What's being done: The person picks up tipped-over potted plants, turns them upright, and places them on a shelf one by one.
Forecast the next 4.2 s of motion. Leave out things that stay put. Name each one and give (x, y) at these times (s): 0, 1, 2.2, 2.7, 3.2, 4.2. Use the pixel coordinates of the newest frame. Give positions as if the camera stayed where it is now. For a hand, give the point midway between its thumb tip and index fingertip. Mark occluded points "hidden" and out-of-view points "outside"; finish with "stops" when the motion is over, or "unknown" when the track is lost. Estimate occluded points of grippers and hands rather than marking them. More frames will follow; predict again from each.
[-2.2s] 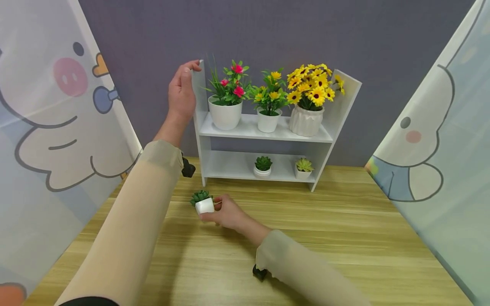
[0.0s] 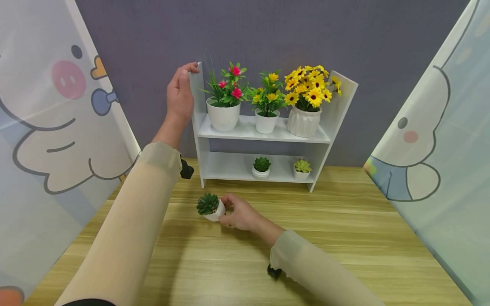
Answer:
green succulent in white angular pot: (211, 207) (219, 208) (218, 206) (219, 187) (223, 170) (223, 165)
right hand: (217, 216) (222, 216) (218, 212) (221, 190) (226, 172) (224, 169)

